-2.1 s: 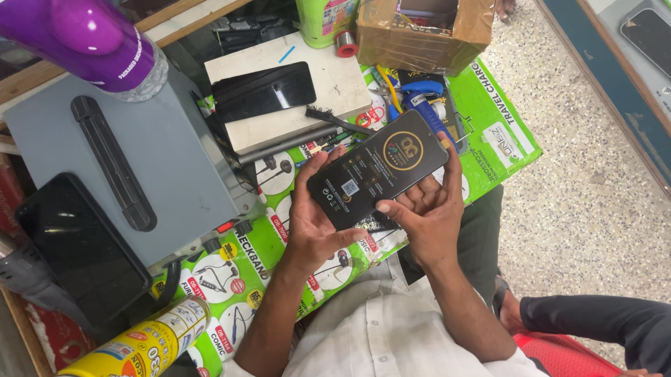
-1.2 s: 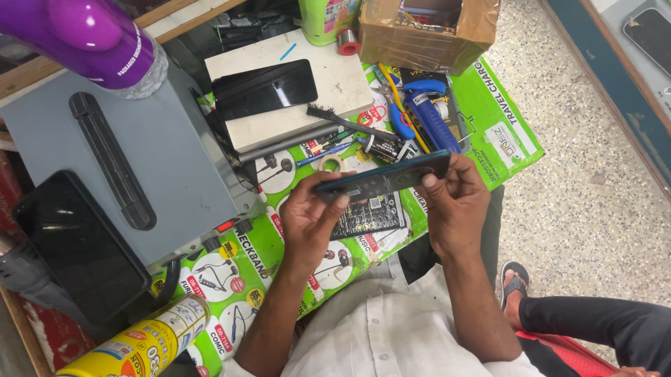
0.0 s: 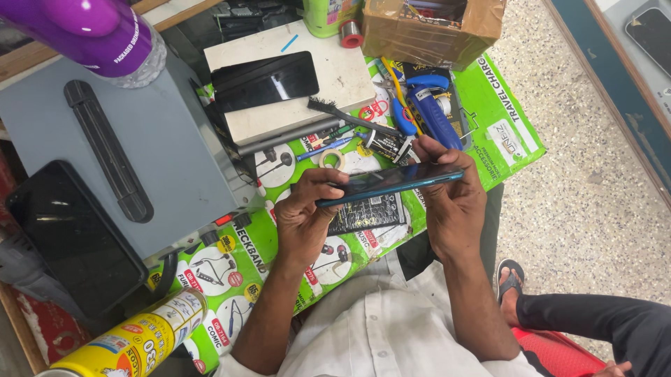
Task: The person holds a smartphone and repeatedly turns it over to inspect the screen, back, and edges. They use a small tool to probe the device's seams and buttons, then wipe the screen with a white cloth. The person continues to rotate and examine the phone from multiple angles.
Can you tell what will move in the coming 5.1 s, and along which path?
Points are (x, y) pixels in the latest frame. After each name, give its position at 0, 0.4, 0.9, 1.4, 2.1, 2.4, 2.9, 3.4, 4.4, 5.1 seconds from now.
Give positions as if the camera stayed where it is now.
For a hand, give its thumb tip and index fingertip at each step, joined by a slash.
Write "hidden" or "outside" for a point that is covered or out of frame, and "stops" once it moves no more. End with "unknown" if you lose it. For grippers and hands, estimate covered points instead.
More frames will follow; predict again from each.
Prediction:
dark blue Oppo smartphone with printed screen film: (388, 183) (387, 180) (387, 182) (388, 184) (360, 190) (308, 171) (361, 162) (365, 174) (353, 175) (350, 176)
left hand: (343, 206)/(339, 195) (345, 208)/(340, 197) (346, 212)/(341, 202) (347, 214)/(342, 202) (370, 221)/(370, 178) (323, 187)/(327, 142) (303, 184)/(296, 142) (305, 185)/(307, 169) (318, 190)/(304, 179) (319, 194)/(300, 183)
right hand: (429, 175)/(440, 158) (439, 182)/(437, 155) (474, 172)/(439, 161) (476, 174)/(440, 164) (375, 191)/(398, 137) (371, 193)/(377, 157) (415, 179)/(418, 158) (418, 179)/(419, 162) (395, 180)/(404, 155) (426, 173)/(407, 157)

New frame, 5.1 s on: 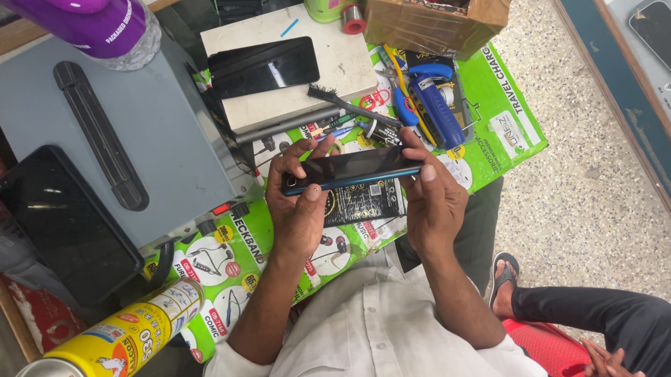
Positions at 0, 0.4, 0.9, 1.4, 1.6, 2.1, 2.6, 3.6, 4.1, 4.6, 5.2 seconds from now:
dark blue Oppo smartphone with printed screen film: (352, 170) (351, 173) (348, 178) (346, 179) (345, 179) (347, 175) (341, 173) (341, 176) (349, 194) (347, 185) (358, 201)
left hand: (319, 188)/(300, 175) (327, 199)/(300, 185) (328, 203)/(299, 190) (325, 210)/(295, 194) (323, 208)/(293, 192) (323, 206)/(295, 190) (316, 201)/(287, 186) (301, 194)/(267, 133) (324, 207)/(296, 200) (316, 200)/(284, 193) (327, 214)/(297, 214)
right hand: (430, 168)/(411, 151) (403, 175)/(405, 160) (416, 174)/(405, 156) (439, 172)/(410, 155) (430, 177)/(413, 163) (417, 175)/(419, 176) (439, 168)/(434, 151) (414, 181)/(409, 153) (424, 183)/(424, 177) (433, 186)/(414, 165) (430, 188)/(434, 191)

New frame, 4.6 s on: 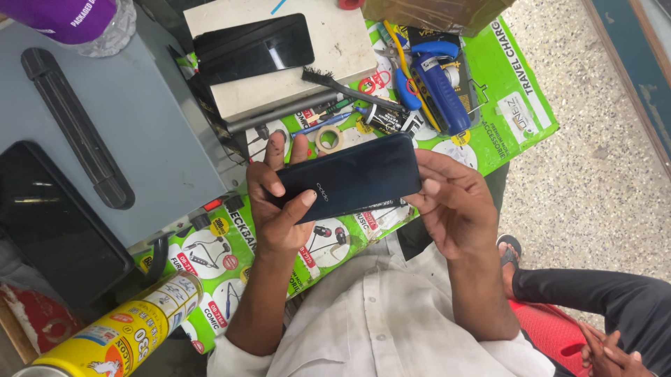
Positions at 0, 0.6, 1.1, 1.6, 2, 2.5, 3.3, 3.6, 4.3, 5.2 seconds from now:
dark blue Oppo smartphone with printed screen film: (344, 180) (356, 197) (362, 197) (363, 204) (361, 193) (357, 194) (369, 196) (369, 198) (370, 198) (363, 173)
left hand: (312, 195)/(276, 190) (323, 211)/(292, 212) (329, 212)/(304, 221) (332, 219)/(313, 233) (335, 211)/(323, 223) (356, 198)/(355, 177) (353, 206)/(360, 195) (348, 212)/(361, 201) (348, 213)/(364, 200) (356, 184)/(353, 167)
right hand: (436, 180)/(415, 156) (433, 181)/(437, 184) (449, 175)/(420, 161) (433, 180)/(426, 176) (459, 150)/(414, 160) (428, 162)/(417, 157) (431, 164)/(409, 131) (461, 140)/(423, 119) (447, 148)/(406, 140) (431, 139)/(419, 145)

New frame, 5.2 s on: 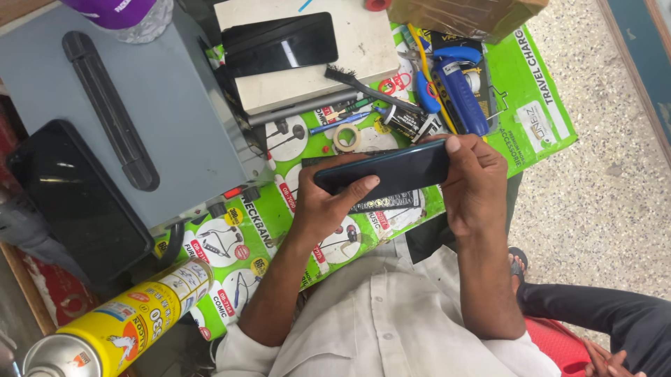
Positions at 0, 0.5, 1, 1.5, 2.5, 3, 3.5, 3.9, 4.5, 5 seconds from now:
dark blue Oppo smartphone with printed screen film: (383, 172) (386, 167) (350, 182) (373, 197) (392, 186) (391, 191) (391, 198) (392, 191) stops
left hand: (375, 182)/(372, 165) (360, 194)/(352, 135) (360, 180)/(358, 136) (383, 203)/(384, 140) (376, 222)/(397, 156) (377, 213)/(398, 177) (380, 216)/(405, 177) (378, 216)/(402, 182) (378, 220)/(401, 174) (384, 221)/(400, 169)
right hand: (453, 142)/(441, 147) (445, 145)/(443, 145) (415, 188)/(415, 171) (410, 170)/(401, 145) (417, 157)/(424, 126) (379, 178)/(413, 130) (412, 147)/(443, 134) (385, 179)/(458, 146) (422, 157)/(456, 152) (416, 171)/(447, 133)

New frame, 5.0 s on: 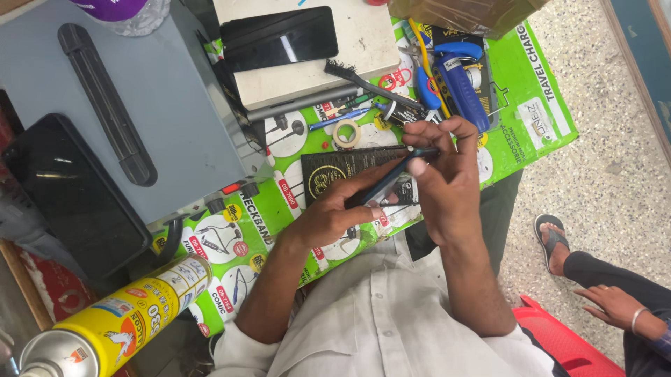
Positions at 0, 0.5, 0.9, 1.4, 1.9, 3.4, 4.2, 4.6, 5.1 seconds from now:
dark blue Oppo smartphone with printed screen film: (388, 180) (384, 172) (350, 152) (378, 151) (385, 153) (373, 148) stops
left hand: (379, 215)/(396, 163) (368, 217)/(394, 159) (376, 189)/(319, 108) (350, 163)/(342, 114) (358, 164)/(353, 120) (359, 162)/(340, 115) (351, 181)/(343, 114) (349, 165)/(343, 115) (357, 163)/(342, 116)
right hand: (411, 165)/(442, 126) (427, 144)/(440, 114) (396, 175)/(371, 146) (431, 146)/(374, 137) (426, 145)/(383, 140) (380, 197)/(388, 125) (371, 203)/(397, 120) (392, 203)/(394, 123) (385, 204)/(392, 125)

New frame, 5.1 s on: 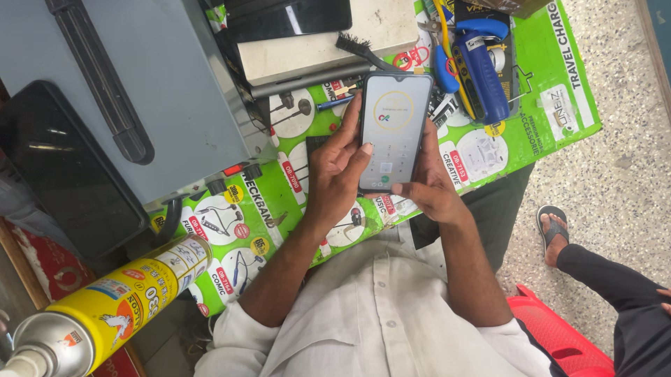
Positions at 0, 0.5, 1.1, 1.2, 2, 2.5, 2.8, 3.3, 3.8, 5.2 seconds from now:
dark blue Oppo smartphone with printed screen film: (392, 133) (390, 134) (392, 134) (392, 136) (382, 143) (381, 145) (380, 144) (379, 147) (367, 157) (370, 155)
left hand: (370, 148)/(357, 96) (373, 151)/(356, 95) (368, 162)/(356, 95) (368, 162)/(356, 96) (355, 139)/(338, 87) (353, 137)/(337, 89) (353, 136)/(335, 86) (350, 135)/(337, 90) (344, 134)/(327, 107) (392, 157)/(330, 99)
right hand: (396, 192)/(409, 109) (399, 187)/(409, 110) (407, 196)/(409, 112) (405, 199)/(412, 112) (398, 205)/(397, 115) (406, 206)/(396, 116) (414, 191)/(397, 117) (409, 206)/(393, 117) (408, 217)/(384, 131) (400, 218)/(393, 129)

